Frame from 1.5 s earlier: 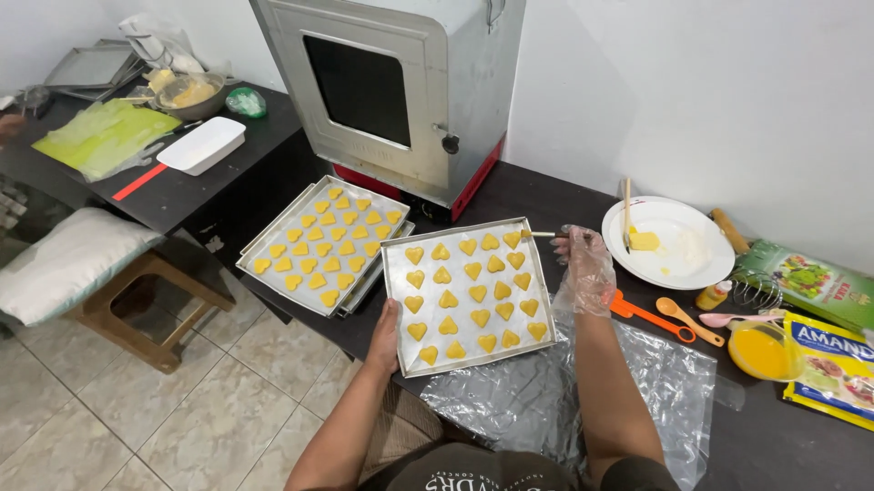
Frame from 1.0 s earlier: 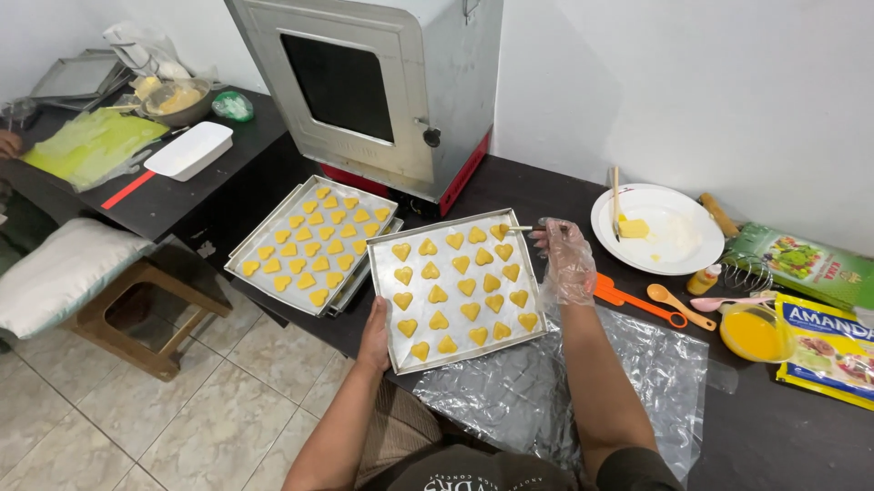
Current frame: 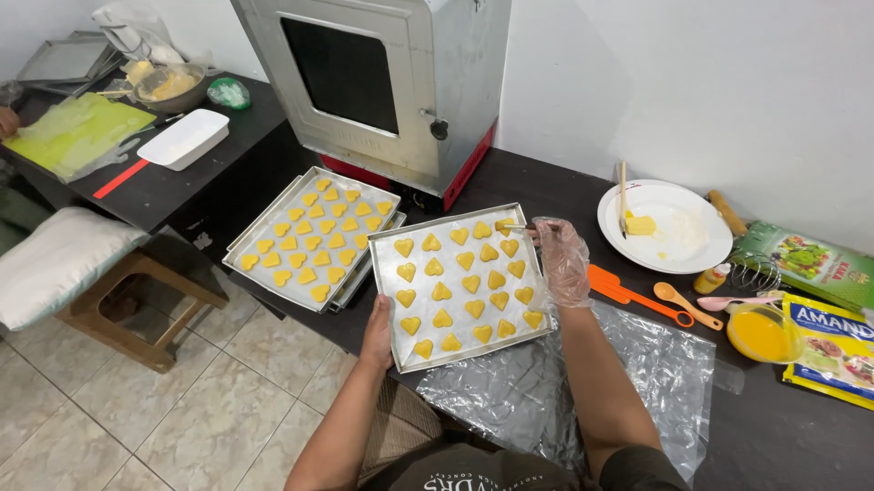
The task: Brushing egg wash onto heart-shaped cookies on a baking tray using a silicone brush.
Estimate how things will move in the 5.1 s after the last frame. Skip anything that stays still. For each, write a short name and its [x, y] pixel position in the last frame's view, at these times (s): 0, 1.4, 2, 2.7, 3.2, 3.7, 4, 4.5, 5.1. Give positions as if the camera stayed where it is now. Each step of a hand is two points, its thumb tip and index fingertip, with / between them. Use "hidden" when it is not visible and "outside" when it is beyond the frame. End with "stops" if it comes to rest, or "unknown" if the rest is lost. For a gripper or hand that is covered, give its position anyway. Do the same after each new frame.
metal baking tray of heart-shaped cookies: [462, 286] [459, 289] [458, 288] [451, 281] [442, 274] [440, 271] [446, 274] stops
small thin pastry brush: [529, 226] [530, 230] [539, 224] [786, 218] outside outside [853, 351] [801, 328] [803, 325]
right hand: [539, 220]/[540, 225] [544, 223]/[541, 227] [553, 219]/[549, 221] [818, 248]/[799, 235] outside outside outside [831, 320]/[823, 330] [834, 320]/[830, 326]

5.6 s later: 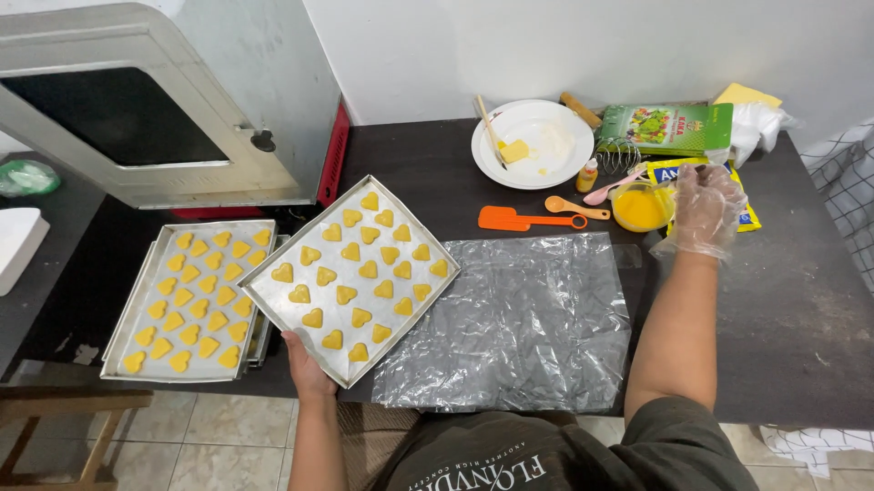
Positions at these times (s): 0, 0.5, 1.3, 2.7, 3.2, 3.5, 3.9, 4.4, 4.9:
small thin pastry brush: [669, 184] [676, 183] [691, 184] [697, 168] [646, 139] [440, 203] [321, 264] [293, 269] [294, 267]
left hand: [283, 334]/[301, 302] [282, 335]/[300, 302] [281, 336]/[299, 302] [281, 333]/[295, 305] [280, 336]/[296, 309] [284, 331]/[293, 310] [282, 336]/[288, 315] [281, 332]/[286, 310] [280, 331]/[286, 308]
right hand: [689, 162]/[699, 178] [684, 166]/[697, 186] [700, 167]/[708, 188] [708, 168]/[712, 169] [685, 139]/[683, 141] [465, 185]/[458, 187] [335, 254]/[336, 248] [305, 260]/[310, 254] [308, 257]/[312, 252]

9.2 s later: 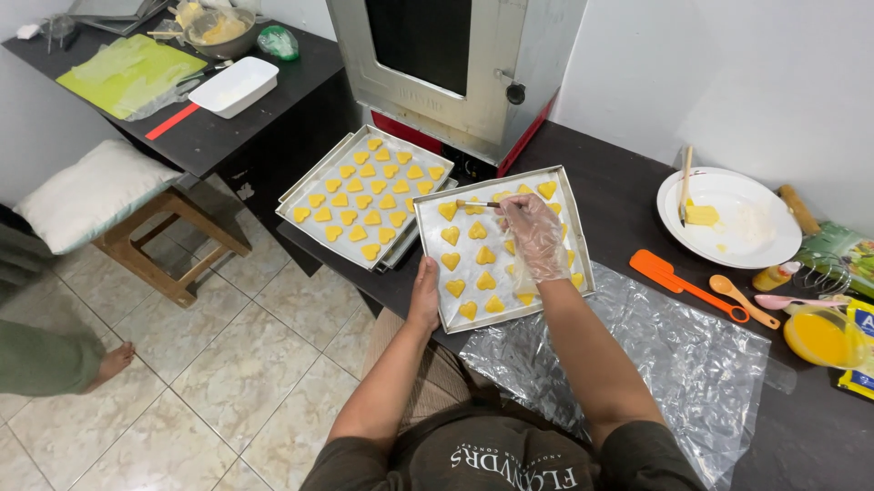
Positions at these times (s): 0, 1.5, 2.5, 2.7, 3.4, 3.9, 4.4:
small thin pastry brush: [488, 205] hidden [856, 339] [857, 340] outside outside outside
right hand: [504, 202]/[505, 203] outside outside outside outside outside outside

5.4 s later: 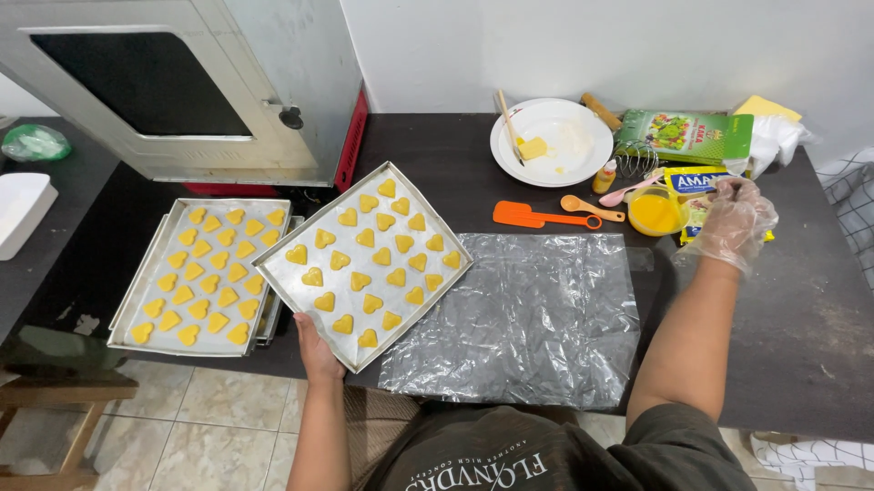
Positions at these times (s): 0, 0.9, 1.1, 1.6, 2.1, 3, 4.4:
small thin pastry brush: [716, 195] [713, 151] [652, 144] [444, 171] [360, 197] [350, 227] [346, 224]
right hand: [732, 180]/[727, 189] [760, 155]/[751, 156] [697, 146]/[695, 147] [477, 165]/[475, 158] [390, 192]/[381, 186] [368, 217]/[363, 214] [364, 221]/[358, 215]

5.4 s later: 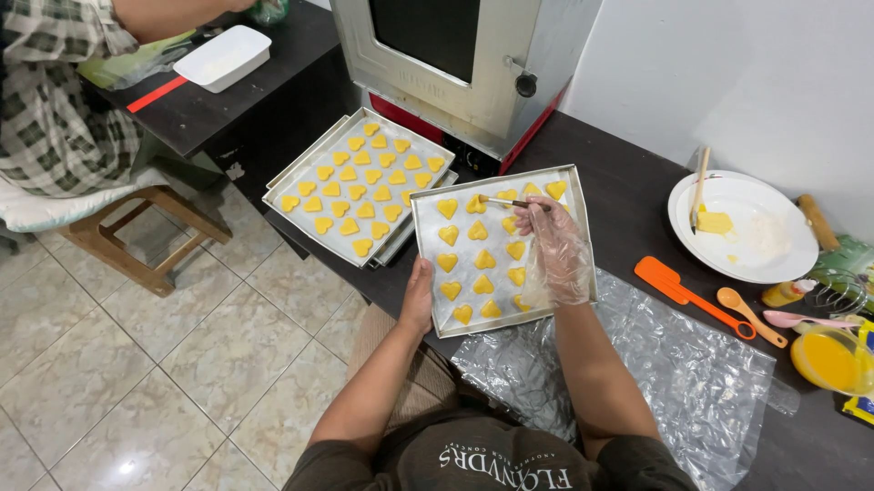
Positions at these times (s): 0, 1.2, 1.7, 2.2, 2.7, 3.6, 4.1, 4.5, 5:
small thin pastry brush: [512, 202] [512, 206] [504, 208] [515, 204] [502, 206] [516, 205] [519, 204] [505, 205] [587, 172]
right hand: [533, 204]/[528, 199] [535, 204]/[528, 201] [526, 207]/[519, 203] [538, 204]/[531, 200] [522, 209]/[516, 204] [540, 202]/[533, 200] [541, 201]/[535, 198] [528, 206]/[520, 201] [622, 192]/[614, 180]

